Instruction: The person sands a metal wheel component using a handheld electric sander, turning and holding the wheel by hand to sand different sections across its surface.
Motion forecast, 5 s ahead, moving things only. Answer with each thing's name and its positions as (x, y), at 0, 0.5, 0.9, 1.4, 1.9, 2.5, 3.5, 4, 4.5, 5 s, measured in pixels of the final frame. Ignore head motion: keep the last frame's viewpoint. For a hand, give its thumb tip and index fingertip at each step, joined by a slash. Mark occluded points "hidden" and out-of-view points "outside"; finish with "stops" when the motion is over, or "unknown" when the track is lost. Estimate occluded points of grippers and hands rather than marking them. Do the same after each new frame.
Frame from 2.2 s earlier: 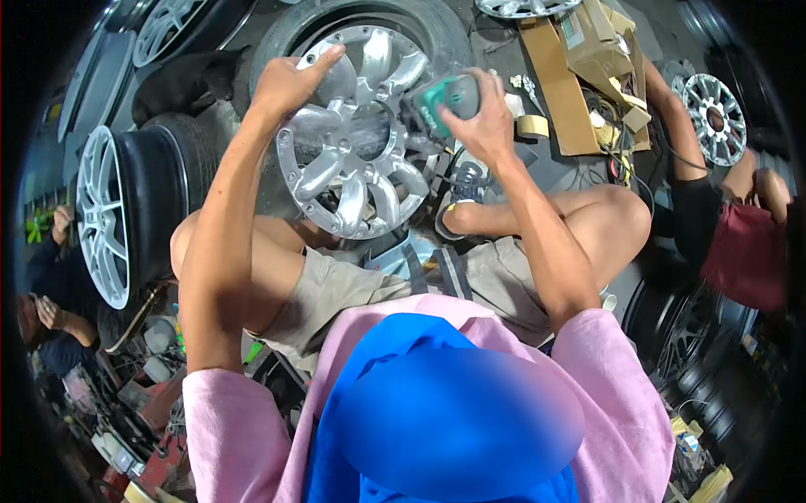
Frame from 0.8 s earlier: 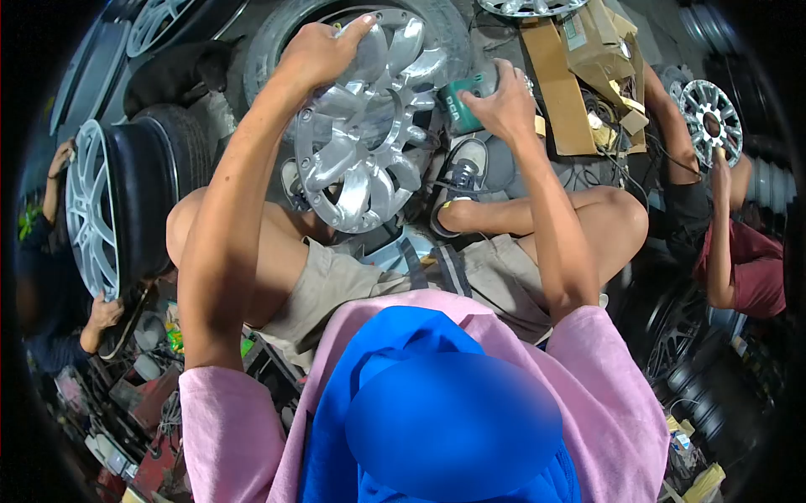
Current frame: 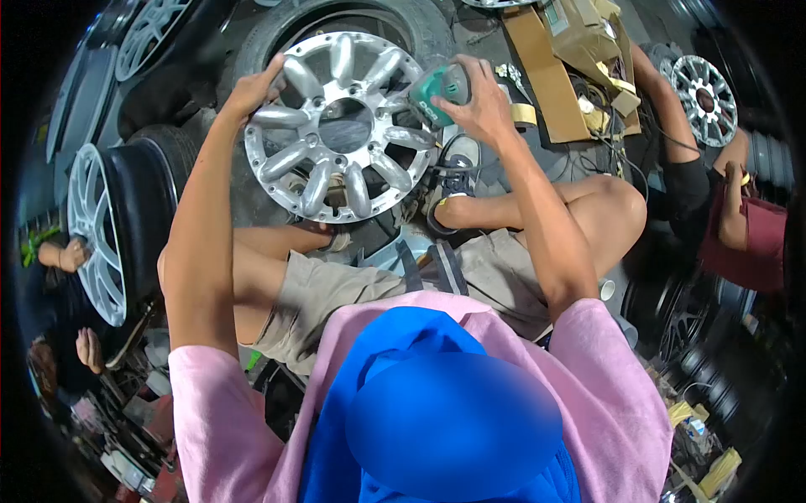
green and grey electric sander: (440, 93) (449, 67) (425, 65) (392, 63) (386, 72) (389, 75) (339, 98) (338, 101) (362, 83) (425, 80)
left hand: (289, 59)/(283, 90) (299, 85)/(270, 93) (305, 90)/(274, 85) (309, 96)/(290, 91) (310, 96)/(295, 95) (309, 97)/(292, 94) (306, 96)/(288, 95) (307, 94)/(285, 91) (301, 94)/(280, 89) (288, 107)/(265, 103)
right hand: (437, 101)/(457, 61) (449, 67)/(470, 34) (424, 65)/(434, 27) (401, 74)/(375, 44) (406, 84)/(368, 65) (429, 86)/(376, 81) (363, 102)/(316, 97) (362, 110)/(316, 98) (368, 90)/(347, 53) (417, 80)/(437, 38)

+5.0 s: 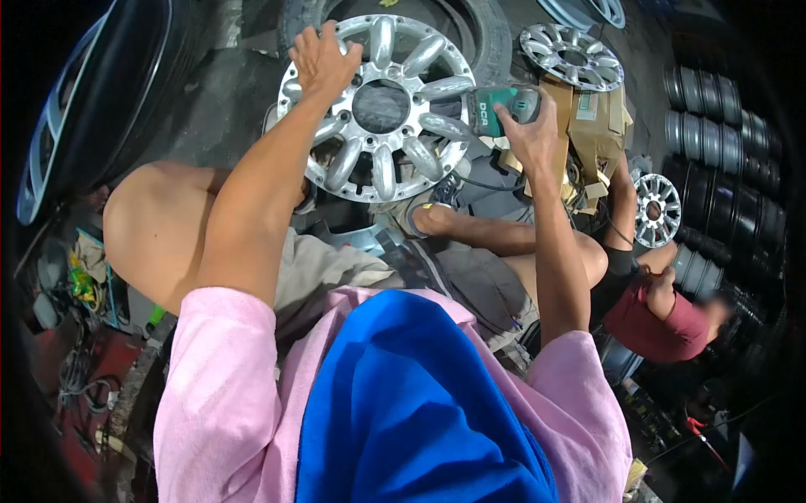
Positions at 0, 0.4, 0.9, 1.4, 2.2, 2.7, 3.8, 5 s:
green and grey electric sander: (504, 109) (507, 95) (491, 79) (493, 76) (451, 83) (473, 65) (437, 63) (439, 56)
right hand: (500, 106)/(536, 87) (506, 91)/(543, 77) (489, 78)/(520, 53) (488, 74)/(518, 47) (455, 96)/(446, 56) (469, 67)/(489, 29) (435, 82)/(436, 36) (434, 74)/(436, 27)

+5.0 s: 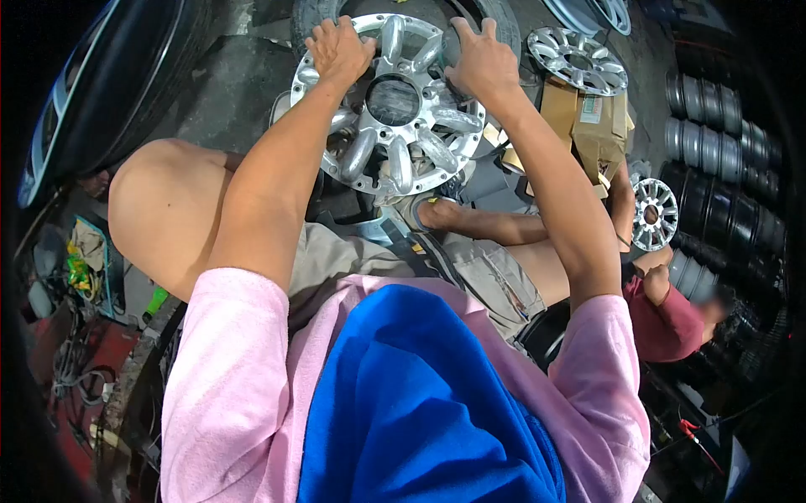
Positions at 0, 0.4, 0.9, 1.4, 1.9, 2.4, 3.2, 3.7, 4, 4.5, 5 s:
green and grey electric sander: (456, 53) (467, 51) (499, 69) (520, 109) (498, 71) (510, 73) (491, 52) (455, 31) (442, 16) (427, 30) (425, 38)
left hand: (372, 42)/(345, 22) (371, 41)/(345, 22) (363, 45)/(336, 26) (356, 50)/(330, 31) (353, 47)/(326, 30) stops
right hand: (450, 70)/(454, 24) (456, 67)/(466, 24) (498, 72)/(524, 40) (524, 106)/(553, 94) (489, 80)/(515, 41) (508, 68)/(536, 38) (476, 56)/(500, 21) (443, 36)/(471, 1) (432, 24)/outside (424, 37)/outside (421, 53)/(422, 10)

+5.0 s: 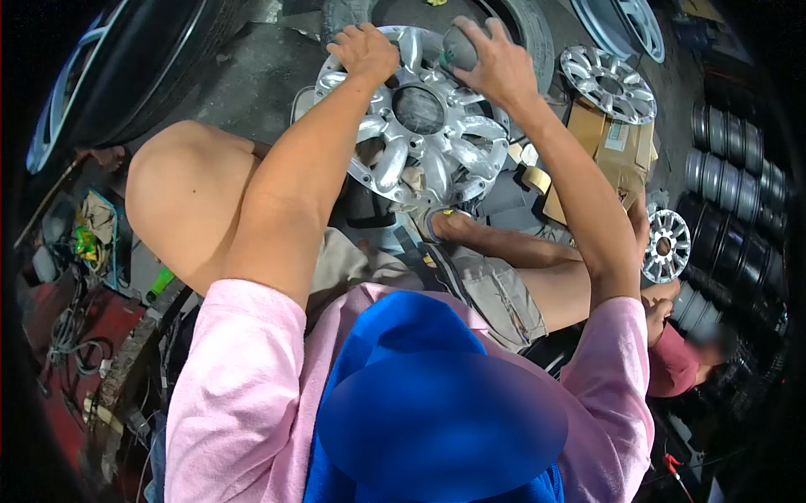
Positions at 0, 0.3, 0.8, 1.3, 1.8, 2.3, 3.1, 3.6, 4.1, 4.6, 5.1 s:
silver spoked wheel face: (417, 111) (418, 112) (425, 112) (463, 119) (436, 80) (430, 71) (463, 95) (463, 96) (434, 84) (426, 93) (462, 95)
green and grey electric sander: (460, 49) (479, 51) (538, 123) (540, 124) (504, 76) (493, 66) (516, 62) (511, 70) (496, 76) (508, 67) (521, 67)
left hand: (388, 44)/(360, 28) (390, 38)/(358, 26) (346, 55)/(350, 87) (522, 11)/(452, 26) outside outside outside outside outside (392, 14)/(369, 27) (469, 24)/(426, 20)
right hand: (455, 64)/(460, 20) (470, 59)/(488, 20) (538, 118)/(574, 98) (540, 124)/(577, 112) (496, 85)/(543, 63) (485, 74)/(532, 49) (510, 51)/(564, 48) (502, 66)/(559, 62) (488, 82)/(536, 64) (518, 60)/(544, 51) (521, 58)/(561, 42)

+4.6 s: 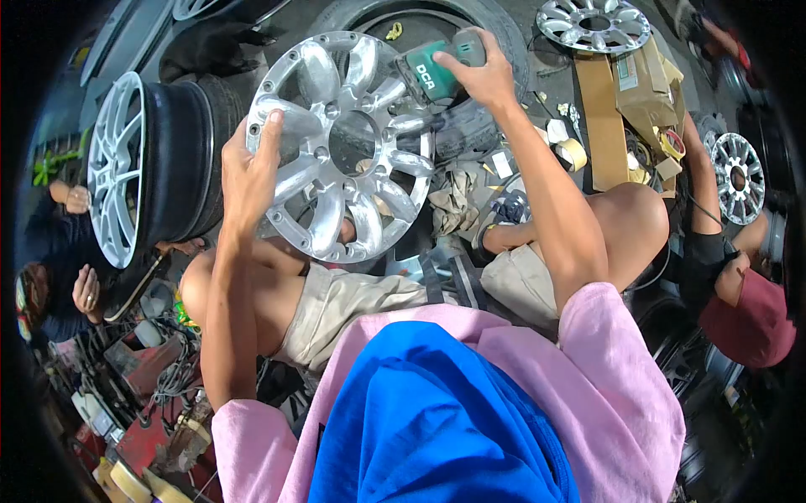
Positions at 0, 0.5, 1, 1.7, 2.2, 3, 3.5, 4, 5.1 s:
silver spoked wheel face: (348, 145) (350, 139) (353, 143) (366, 135) (381, 126) (349, 123) (340, 137) (347, 133) (351, 121)
green and grey electric sander: (441, 69) (438, 65) (428, 74) (425, 76) (444, 69) (423, 70) (446, 107) (424, 142) (391, 111)
left hand: (277, 115)/(281, 124) (298, 99)/(298, 103) (313, 90)/(306, 93) (330, 49)/(311, 61) (367, 11)/(339, 37) (304, 49)/(291, 72) (280, 109)/(259, 124) (290, 102)/(260, 111) (316, 72)/(281, 73)
right hand: (438, 58)/(467, 32) (429, 58)/(457, 16) (419, 73)/(438, 25) (419, 81)/(437, 35) (436, 75)/(457, 28) (421, 72)/(442, 33) (442, 113)/(450, 73) (423, 149)/(430, 103) (393, 124)/(391, 83)

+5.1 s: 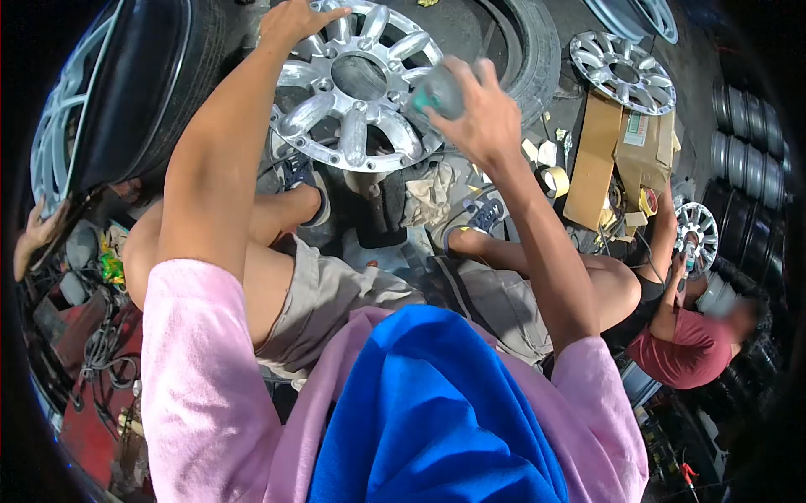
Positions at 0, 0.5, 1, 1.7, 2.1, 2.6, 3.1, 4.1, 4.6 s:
silver spoked wheel face: (359, 80) (360, 80) (360, 81) (362, 80) (360, 79) (365, 78) (369, 77) (375, 76) (375, 74)
green and grey electric sander: (436, 97) (463, 122) (468, 113) (481, 142) (472, 113) (483, 115) (457, 98) (402, 60) (428, 68)
right hand: (432, 111)/(449, 66) (462, 136)/(476, 93) (464, 123)/(483, 80) (476, 155)/(491, 112) (471, 129)/(485, 81) (484, 136)/(494, 93) (457, 117)/(469, 73) (409, 79)/(397, 35) unknown

